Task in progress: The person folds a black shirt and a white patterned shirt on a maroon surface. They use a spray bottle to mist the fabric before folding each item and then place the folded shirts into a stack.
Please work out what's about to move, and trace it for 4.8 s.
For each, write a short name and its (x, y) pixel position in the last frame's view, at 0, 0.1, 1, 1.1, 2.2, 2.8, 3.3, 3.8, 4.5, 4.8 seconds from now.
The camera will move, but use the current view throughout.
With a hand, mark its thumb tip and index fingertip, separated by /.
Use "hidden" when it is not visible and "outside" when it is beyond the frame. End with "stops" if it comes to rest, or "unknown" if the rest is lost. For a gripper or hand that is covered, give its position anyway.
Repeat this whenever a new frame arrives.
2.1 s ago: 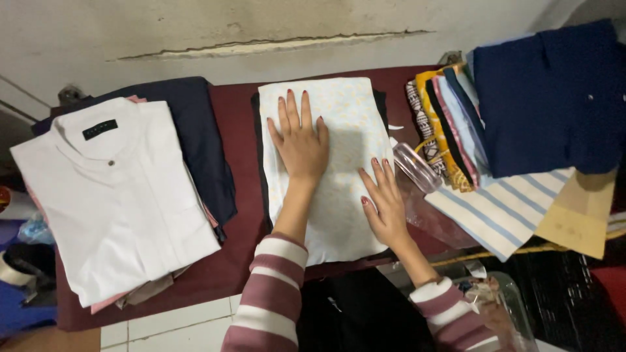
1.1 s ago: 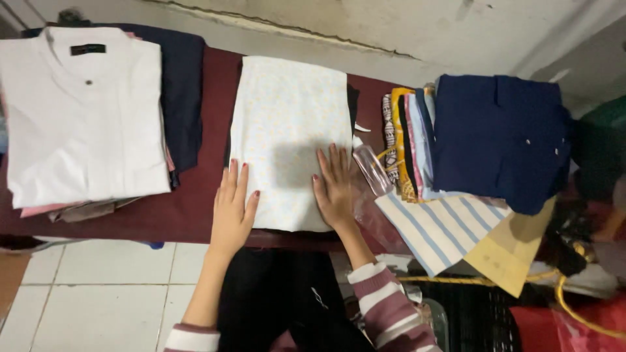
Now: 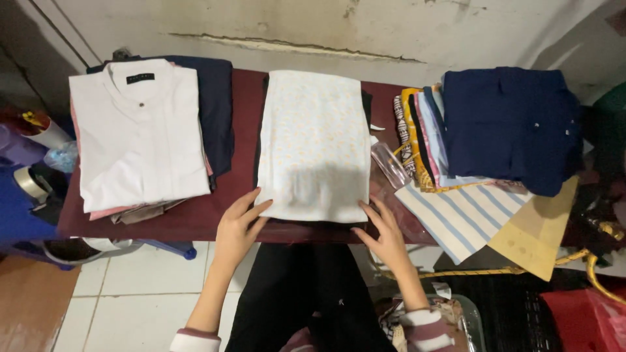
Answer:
white patterned garment: (315, 147) (317, 148) (315, 132) (314, 132) (313, 131) (312, 129) (308, 147) stops
clear spray bottle: (388, 162) (388, 162) (402, 165) (401, 189) (329, 257) (382, 222) (376, 182) (376, 182) (381, 186) (381, 179)
left hand: (266, 220)/(270, 200) (266, 214)/(268, 201) (259, 155)/(257, 146) (258, 172)/(256, 159) (256, 159)/(248, 139) (316, 151)/(315, 140) (304, 224)/(312, 187) (264, 220)/(278, 194) (316, 194)/(293, 164) (352, 175)/(333, 142)
right hand: (356, 228)/(361, 203) (365, 221)/(363, 211) (392, 158)/(423, 128) (402, 168)/(415, 150) (321, 237)/(315, 235) (394, 194)/(390, 198) (332, 190)/(348, 161) (327, 226)/(344, 192) (380, 195)/(388, 183) (373, 180)/(408, 159)

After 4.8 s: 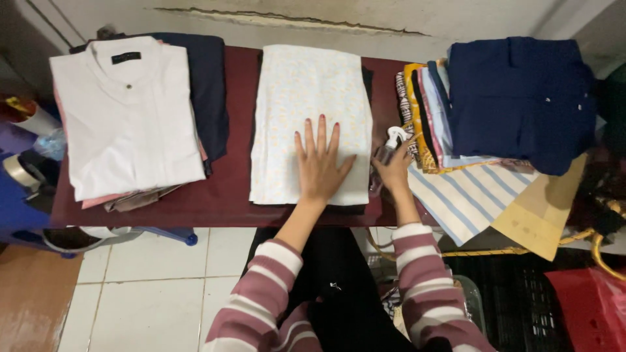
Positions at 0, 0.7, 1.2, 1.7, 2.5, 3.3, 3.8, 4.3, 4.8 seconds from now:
clear spray bottle: (384, 158) (393, 151) (313, 135) (309, 258) (382, 158) (386, 164) stops
left hand: (355, 154)/(334, 120) (352, 157)/(336, 123) (348, 158)/(332, 130) (288, 270)/(295, 258) (277, 183)/(272, 167) (323, 165)/(307, 131) (297, 205)/(278, 177) (306, 264)/(308, 247) (306, 259)/(308, 245)
right hand: (376, 159)/(414, 137) (397, 114)/(387, 125) (290, 85)/(295, 89) (278, 238)/(283, 233) (377, 128)/(403, 117) (341, 151)/(362, 129) (349, 166)/(367, 146) (366, 213)/(367, 202) (490, 157)/(478, 151)

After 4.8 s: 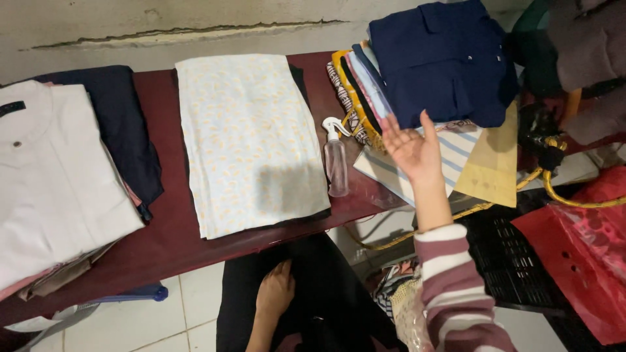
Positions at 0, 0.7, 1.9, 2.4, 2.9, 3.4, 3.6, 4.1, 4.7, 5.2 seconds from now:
navy buttoned shirt: (442, 66) (445, 66) (464, 70) (470, 107) (433, 215) (271, 89) (269, 148) (268, 151) (264, 150) (259, 149)
left hand: (290, 277)/(288, 262) (288, 276)/(287, 261) (395, 53)/(392, 62) (416, 119)/(421, 112) (374, 220)/(376, 200) (229, 150)/(234, 128) (241, 213)/(240, 199) (220, 188)/(214, 186) (194, 126)/(187, 120) (271, 197)/(285, 169)
right hand: (437, 127)/(425, 124) (474, 98)/(459, 99) (459, 118)/(455, 111) (479, 157)/(475, 143) (462, 195)/(444, 181) (337, 102)/(325, 95) (322, 169)/(315, 159) (339, 146)/(336, 139) (331, 119)/(335, 110) (277, 96)/(277, 90)

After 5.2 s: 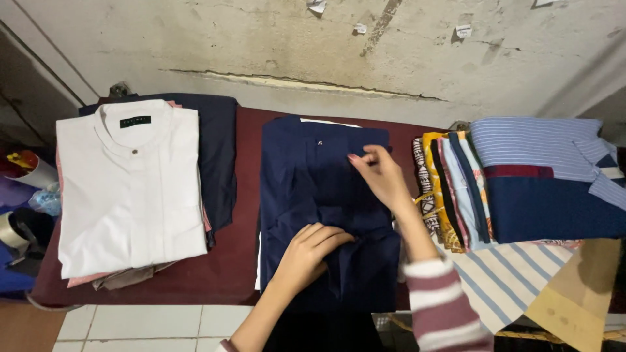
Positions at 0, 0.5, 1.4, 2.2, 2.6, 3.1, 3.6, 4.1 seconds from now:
navy buttoned shirt: (330, 213) (328, 214) (328, 211) (323, 204) (325, 202) (330, 197) (326, 202) (327, 205)
left hand: (325, 258)/(348, 237) (330, 261)/(354, 238) (325, 257)/(350, 228) (271, 131)/(263, 109) (294, 127)/(285, 104) (244, 278)/(248, 273) (243, 289)/(248, 284) (369, 282)/(336, 240)
right hand: (358, 160)/(358, 152) (336, 149)/(345, 120) (390, 292)/(354, 215) (381, 141)/(381, 138) (371, 140)/(378, 128) (406, 273)/(400, 270) (394, 292)/(396, 289) (417, 161)/(414, 161)

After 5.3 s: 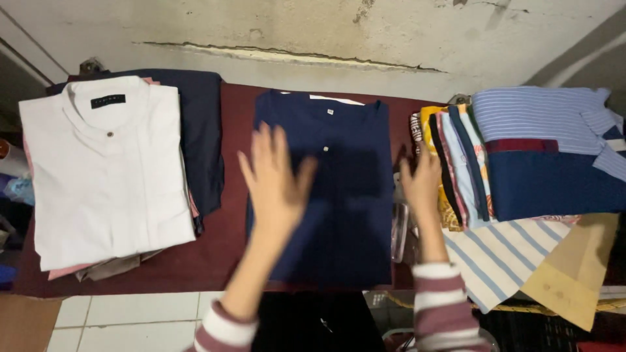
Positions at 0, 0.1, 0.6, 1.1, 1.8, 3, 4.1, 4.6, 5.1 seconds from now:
clear spray bottle: (399, 227) (402, 222) (443, 245) (392, 216) (441, 277) (400, 305) (390, 316) (411, 243) (376, 262)
navy buttoned shirt: (323, 188) (323, 188) (323, 188) (323, 188) (323, 188) (326, 185) (321, 160) (321, 160) (327, 177)
left hand: (311, 163)/(276, 129) (346, 201)/(307, 164) (330, 296)/(294, 266) (309, 302)/(276, 275) (270, 302)/(248, 276) (268, 258)/(265, 249) (299, 165)/(289, 156) (317, 181)/(316, 177) (365, 269)/(377, 244)
right hand: (404, 160)/(422, 141) (398, 189)/(425, 164) (441, 169)/(427, 164) (385, 105)/(362, 131) (421, 198)/(408, 208) (384, 276)/(383, 251) (433, 264)/(403, 251) (431, 179)/(403, 183) (314, 227)/(309, 218)

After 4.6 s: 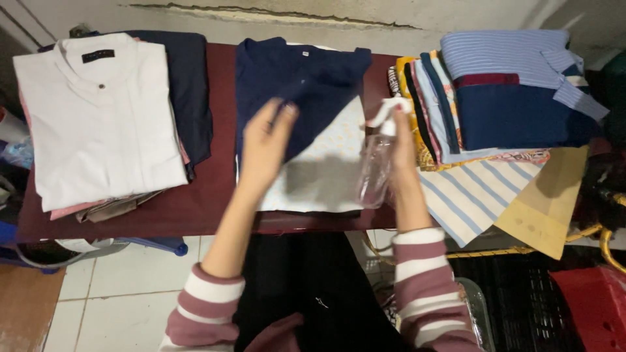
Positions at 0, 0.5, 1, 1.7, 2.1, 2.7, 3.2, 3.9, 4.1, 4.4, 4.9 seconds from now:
clear spray bottle: (378, 161) (346, 174) (391, 125) (385, 137) (382, 143) stops
navy buttoned shirt: (298, 98) (307, 121) (307, 125) (315, 130) (307, 128) stops
left hand: (293, 110)/(293, 109) (344, 202)/(354, 178) (267, 131)/(259, 110) (258, 60)/(252, 38) (286, 71)/(260, 49) (306, 117)/(275, 93) (297, 200)/(268, 176) (247, 191)/(242, 176) stops
right hand: (399, 112)/(376, 121) (292, 152)/(289, 151) (385, 77)/(395, 84) (365, 70)/(368, 71) (329, 83)/(356, 57) (328, 108)/(348, 81) (338, 196)/(354, 169) (358, 201)/(373, 183) stops

